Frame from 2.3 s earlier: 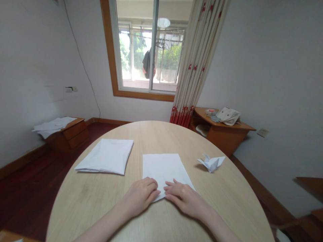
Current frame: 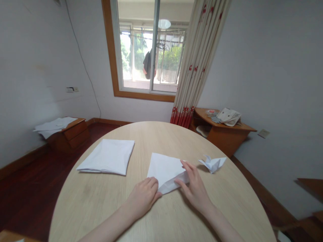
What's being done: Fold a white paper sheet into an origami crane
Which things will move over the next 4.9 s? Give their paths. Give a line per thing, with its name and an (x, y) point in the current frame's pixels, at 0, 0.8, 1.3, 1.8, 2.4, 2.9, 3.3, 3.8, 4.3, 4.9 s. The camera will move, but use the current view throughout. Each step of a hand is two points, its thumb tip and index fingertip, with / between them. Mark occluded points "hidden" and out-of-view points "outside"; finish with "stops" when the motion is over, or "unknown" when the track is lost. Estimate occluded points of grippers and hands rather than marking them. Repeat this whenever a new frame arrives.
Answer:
white square paper sheet: (167, 173) (163, 176) (162, 176) (160, 175) (158, 174) stops
left hand: (160, 193)/(158, 191) (160, 195)/(162, 192) (161, 197)/(164, 193) (161, 198)/(165, 189) (159, 197)/(162, 185) (160, 197)/(163, 183) stops
right hand: (179, 177)/(180, 161) (170, 183)/(169, 175) (168, 183)/(167, 175) (167, 181)/(165, 172) (172, 178)/(171, 163) (173, 179)/(175, 182) (172, 180)/(173, 187) (170, 188)/(173, 195) (169, 196)/(171, 205) (168, 208)/(170, 216)

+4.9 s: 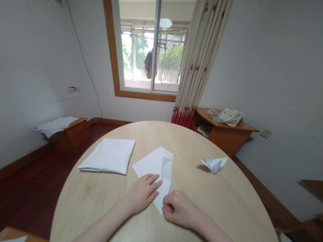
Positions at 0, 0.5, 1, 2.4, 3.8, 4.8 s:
white square paper sheet: (157, 171) (156, 172) (157, 171) (163, 172) (162, 169) (160, 173)
left hand: (158, 191)/(164, 182) (158, 191)/(164, 182) (158, 192)/(163, 186) (158, 203)/(168, 187) (151, 177)/(151, 167) (158, 182)/(161, 178)
right hand: (168, 208)/(170, 216) (167, 214)/(170, 221) (163, 204)/(169, 212) (172, 196)/(167, 179) (173, 182)/(172, 188) (168, 187)/(166, 192)

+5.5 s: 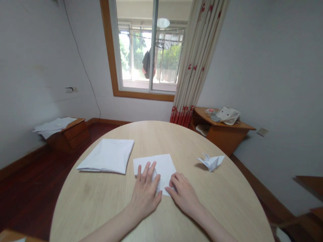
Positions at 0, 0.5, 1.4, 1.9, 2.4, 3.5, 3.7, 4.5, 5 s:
left hand: (163, 189)/(161, 177) (161, 187)/(163, 182) (158, 183)/(161, 174) (155, 181)/(159, 172) (155, 181)/(158, 171) (153, 179)/(158, 167) stops
right hand: (168, 187)/(170, 189) (169, 185)/(170, 188) (169, 186)/(166, 188) (169, 187)/(169, 184) (176, 198)/(177, 193) (166, 188)/(157, 190) (167, 188)/(155, 189) (174, 190)/(166, 197) (168, 188)/(169, 190)

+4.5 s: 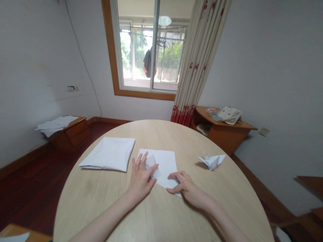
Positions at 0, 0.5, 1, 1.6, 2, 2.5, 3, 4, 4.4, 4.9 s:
white square paper sheet: (160, 168) (160, 167) (160, 168) (160, 168) (161, 169) (161, 168) (160, 169) (162, 177) stops
left hand: (152, 176)/(158, 165) (152, 176)/(158, 165) (152, 176)/(158, 165) (152, 176)/(158, 165) (151, 175)/(159, 163) (154, 173)/(153, 156) (144, 168)/(147, 158) (146, 170)/(145, 159) (146, 169)/(143, 156) (144, 170)/(143, 152)
right hand: (174, 188)/(166, 195) (169, 185)/(169, 188) (175, 191)/(177, 190) (180, 197)/(183, 193) (176, 198)/(180, 194) (171, 181)/(165, 179) (168, 189)/(163, 176) (176, 176)/(171, 171) (179, 171)/(179, 159) (178, 174)/(182, 155)

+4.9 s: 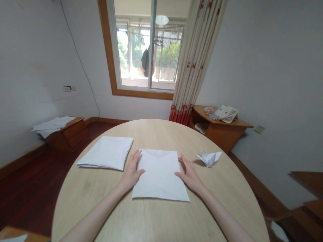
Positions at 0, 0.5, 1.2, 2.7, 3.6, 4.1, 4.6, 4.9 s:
white square paper sheet: (159, 173) (159, 174) (160, 180) (159, 187) (160, 183) stops
left hand: (143, 169)/(141, 151) (141, 167)/(133, 146) (135, 157)/(140, 150) (154, 188)/(158, 178) (158, 185)/(159, 171) (158, 185)/(157, 170) (158, 187)/(152, 168) (156, 189)/(147, 168)
right hand: (176, 171)/(179, 153) (179, 170)/(185, 149) (190, 161)/(182, 158) (168, 188)/(162, 178) (161, 183)/(159, 170) (161, 184)/(159, 170) (161, 186)/(164, 168) (165, 189)/(169, 166)

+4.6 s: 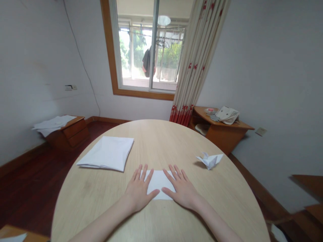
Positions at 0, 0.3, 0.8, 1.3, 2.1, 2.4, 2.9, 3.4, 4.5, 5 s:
left hand: (159, 189)/(153, 170) (156, 191)/(147, 169) (149, 194)/(139, 170) (150, 197)/(144, 167) (153, 198)/(156, 174) (153, 201)/(158, 174) (142, 189)/(153, 179) (145, 172)/(152, 168) (144, 173)/(155, 158) (149, 178)/(159, 165)
right hand: (162, 188)/(165, 170) (166, 191)/(170, 168) (173, 195)/(177, 168) (176, 197)/(177, 168) (175, 205)/(170, 171) (173, 201)/(169, 173) (175, 190)/(170, 175) (180, 179)/(174, 174) (180, 175)/(174, 162) (170, 180)/(164, 166)

